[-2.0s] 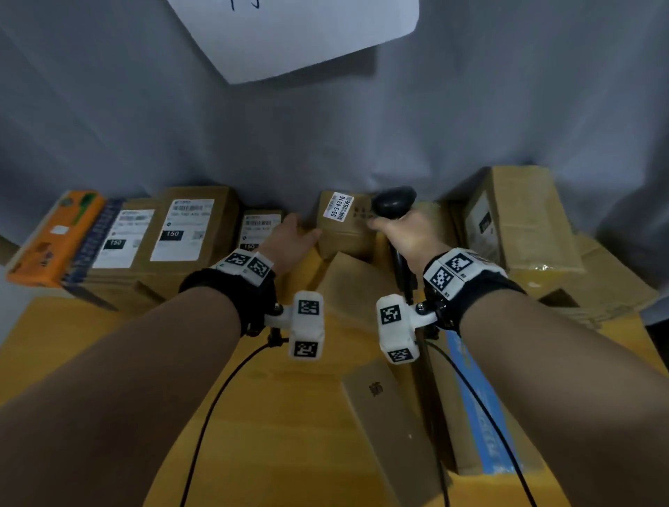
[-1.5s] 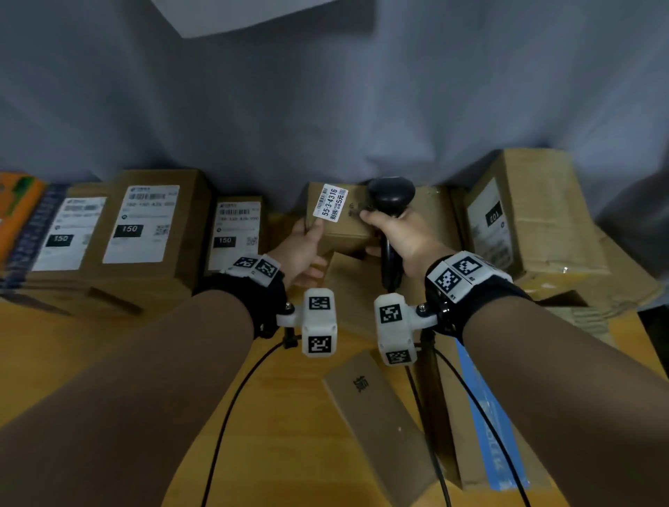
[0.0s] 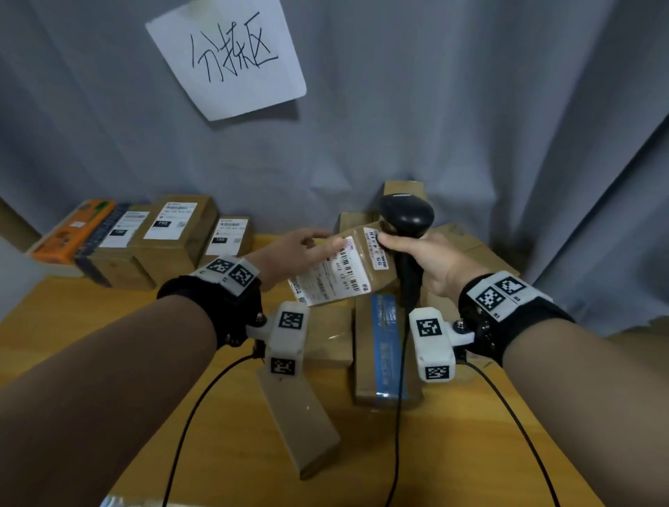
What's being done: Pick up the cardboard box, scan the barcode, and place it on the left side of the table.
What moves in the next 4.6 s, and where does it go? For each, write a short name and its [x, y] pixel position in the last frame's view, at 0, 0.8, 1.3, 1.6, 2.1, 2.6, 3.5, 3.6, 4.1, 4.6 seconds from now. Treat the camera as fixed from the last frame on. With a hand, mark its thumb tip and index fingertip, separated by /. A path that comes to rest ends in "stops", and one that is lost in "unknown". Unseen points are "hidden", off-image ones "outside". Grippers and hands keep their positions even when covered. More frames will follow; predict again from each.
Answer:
black barcode scanner: [407, 232] [417, 219] [419, 213] [433, 230] [414, 246] [413, 234] [418, 207] [416, 208] [410, 225] [411, 246]
small cardboard box with two white labels: [345, 266] [359, 227] [356, 225] [380, 231] [358, 240] [355, 241] [342, 235] [341, 234] [339, 236] [344, 232]
left hand: [342, 240]/[335, 235] [355, 270]/[321, 253] [348, 235]/[328, 228] [373, 248]/[349, 240] [350, 250]/[324, 240] [351, 254]/[353, 252] [344, 239]/[343, 239] [342, 238]/[342, 239] stops
right hand: [377, 237]/[377, 234] [388, 220]/[390, 214] [391, 200]/[391, 202] [401, 234]/[408, 225] [387, 247]/[389, 246] [382, 243]/[387, 237] [390, 204]/[395, 224] [389, 206]/[393, 226] [385, 232]/[391, 243] [389, 253]/[391, 267]

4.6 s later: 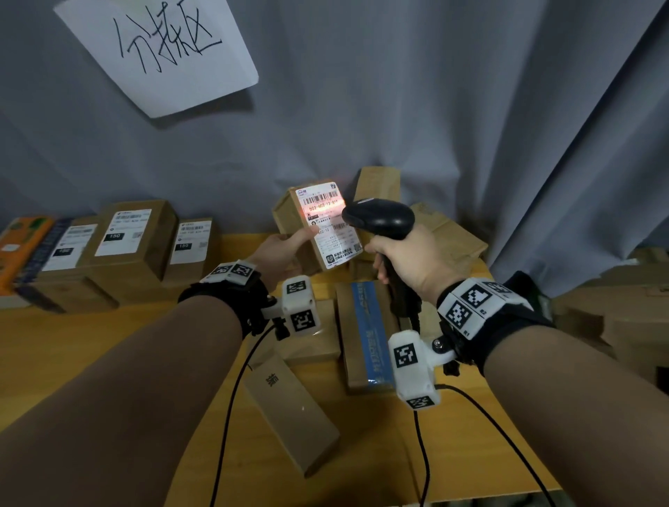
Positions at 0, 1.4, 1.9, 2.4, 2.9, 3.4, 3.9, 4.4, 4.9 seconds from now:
black barcode scanner: [389, 235] [314, 253] [230, 258] [138, 198] [41, 210] [127, 204] [129, 203] [257, 204] [430, 210]
small cardboard box with two white labels: [318, 226] [258, 251] [193, 256] [99, 189] [3, 198] [69, 209] [64, 207] [60, 215] [60, 215]
left hand: [318, 228]/[317, 236] [236, 248]/[249, 262] [174, 259]/[179, 252] [86, 204]/[50, 183] [19, 223]/outside [71, 226]/[27, 208] [69, 217]/[23, 198] [188, 202]/[161, 183] [327, 228]/[305, 216]
right hand: [367, 245]/[371, 258] [278, 246]/[282, 249] [192, 262]/[204, 256] [100, 200]/[114, 194] [1, 211]/[13, 210] [96, 203]/[113, 201] [102, 201]/[113, 210] [229, 204]/[242, 214] [400, 211]/[407, 209]

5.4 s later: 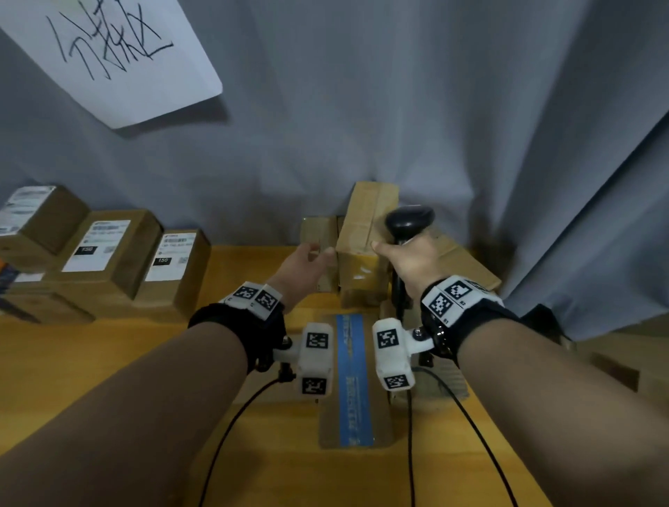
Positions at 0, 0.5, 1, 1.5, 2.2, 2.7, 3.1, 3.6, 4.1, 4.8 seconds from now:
black barcode scanner: [407, 235] [401, 255] [430, 249] [426, 247] [392, 233] [418, 216] [382, 252] [434, 243] [438, 247] [417, 249]
cardboard box labelled 102: [367, 232] [357, 237] [360, 204] [350, 211] [323, 237] [316, 245] [331, 295] [361, 214] [372, 184] [327, 244]
left hand: [333, 244]/[321, 243] [333, 242]/[328, 241] [318, 239]/[318, 229] [308, 250]/[303, 231] [348, 255]/[268, 199] [315, 279]/[312, 196] [317, 308]/[336, 256] [332, 235]/[316, 161] [321, 222]/[306, 214] [315, 275]/[310, 271]
right hand: [370, 241]/[387, 234] [367, 259]/[373, 251] [382, 252]/[402, 236] [381, 244]/[389, 236] [351, 247]/[349, 240] [367, 238]/[391, 210] [353, 314]/[349, 251] [380, 256]/[402, 230] [402, 236]/[403, 227] [387, 269]/[390, 264]

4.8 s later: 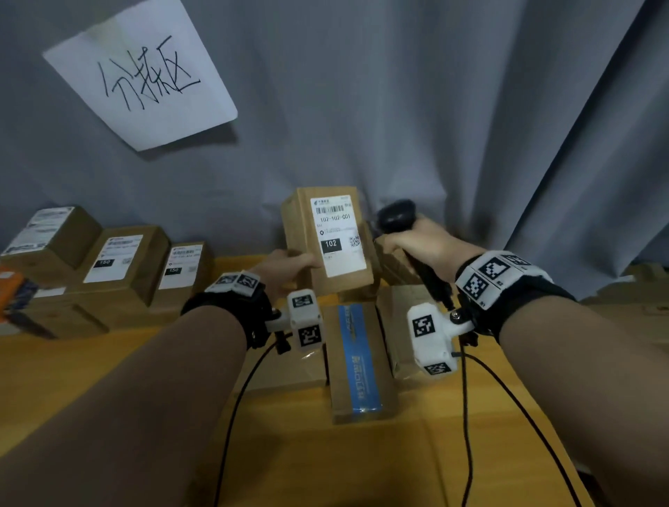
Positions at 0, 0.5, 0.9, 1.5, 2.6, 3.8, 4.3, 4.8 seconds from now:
black barcode scanner: [405, 230] [397, 209] [396, 209] [388, 248] [389, 207] [248, 267] [246, 267] [240, 263]
cardboard box labelled 102: [328, 239] [327, 231] [320, 234] [323, 235] [305, 254] [207, 263] [212, 271] [217, 267]
left hand: [322, 261]/[316, 261] [325, 256]/[317, 251] [321, 256]/[312, 252] [325, 256]/[316, 258] [304, 274]/[285, 273] [159, 313]/[168, 280] [149, 308]/[166, 295] [159, 295]/[166, 287]
right hand: [382, 248]/[384, 244] [373, 214]/[379, 224] [374, 216]/[378, 224] [369, 256]/[372, 269] [363, 213]/[371, 224] [218, 264]/[236, 265] [227, 280]/[239, 269] [224, 273]/[227, 267]

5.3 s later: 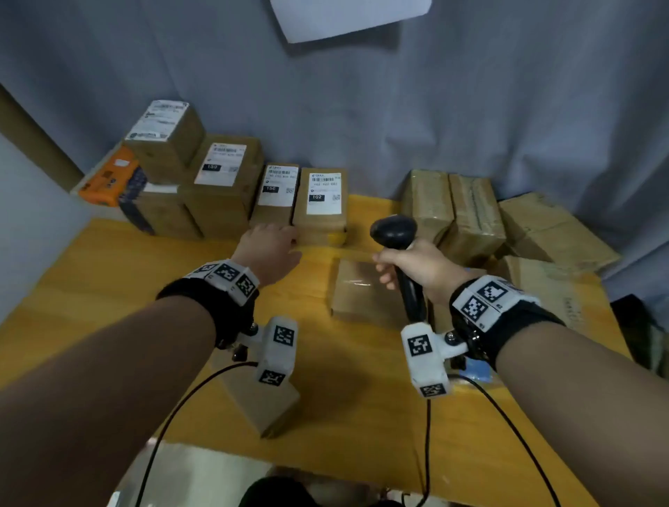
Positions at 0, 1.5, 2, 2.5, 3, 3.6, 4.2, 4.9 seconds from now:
black barcode scanner: [398, 249] [520, 235] [589, 228] [543, 201] [533, 204] [577, 225] [616, 179] [621, 194]
long cardboard box labelled 122: [257, 395] [441, 225] [495, 206] [441, 206] [443, 186] [448, 189] [456, 194] [465, 197]
left hand: [297, 249]/[293, 241] [449, 221]/[433, 213] [480, 215]/[487, 212] [436, 213]/[428, 197] [448, 192]/[440, 184] [451, 197]/[440, 192] [461, 198]/[446, 197] [470, 203]/[454, 205]
right hand: [373, 258]/[376, 262] [478, 239]/[484, 225] [551, 221]/[535, 213] [509, 206]/[515, 223] [508, 209]/[507, 227] [547, 233]/[549, 248] [577, 186]/[578, 198] [586, 207]/[587, 220]

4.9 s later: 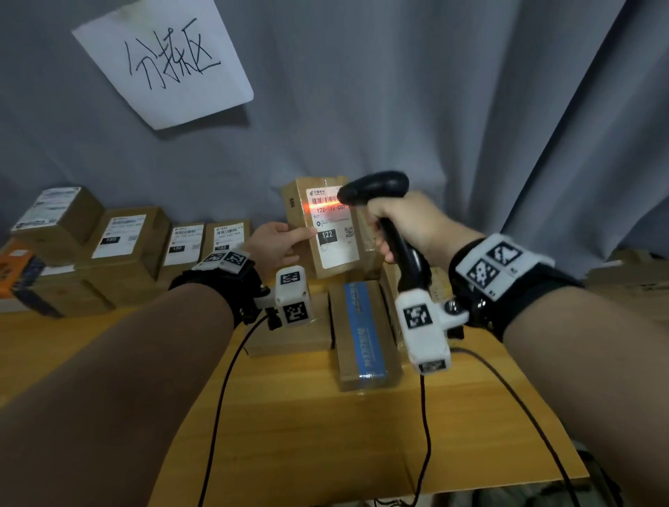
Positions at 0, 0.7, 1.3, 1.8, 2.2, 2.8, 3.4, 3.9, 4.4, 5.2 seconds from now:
black barcode scanner: [385, 207] [366, 234] [262, 253] [194, 231] [193, 231] [192, 224] [224, 243] [413, 245] [453, 299] [440, 314]
long cardboard box labelled 122: [324, 226] [304, 236] [220, 254] [166, 234] [174, 237] stops
worn taped cardboard box: hidden hidden [405, 292] [405, 292] [405, 292] [405, 292] [405, 292] [405, 292] [411, 304] [390, 311]
left hand: [316, 231]/[310, 234] [296, 243]/[289, 249] [184, 251]/[199, 257] [59, 229]/[21, 210] [66, 240]/[43, 222] [54, 240]/[35, 214] [155, 246]/[152, 233] [303, 265]/[290, 254] [387, 302]/[374, 302] [390, 314]/[374, 307]
right hand: [369, 220]/[370, 229] [348, 245]/[351, 255] [227, 251]/[236, 252] [164, 221]/[178, 229] [169, 242]/[185, 231] [178, 230]/[192, 221] [205, 252]/[206, 252] [390, 254]/[397, 255] [431, 304]/[434, 298] [426, 329]/[428, 321]

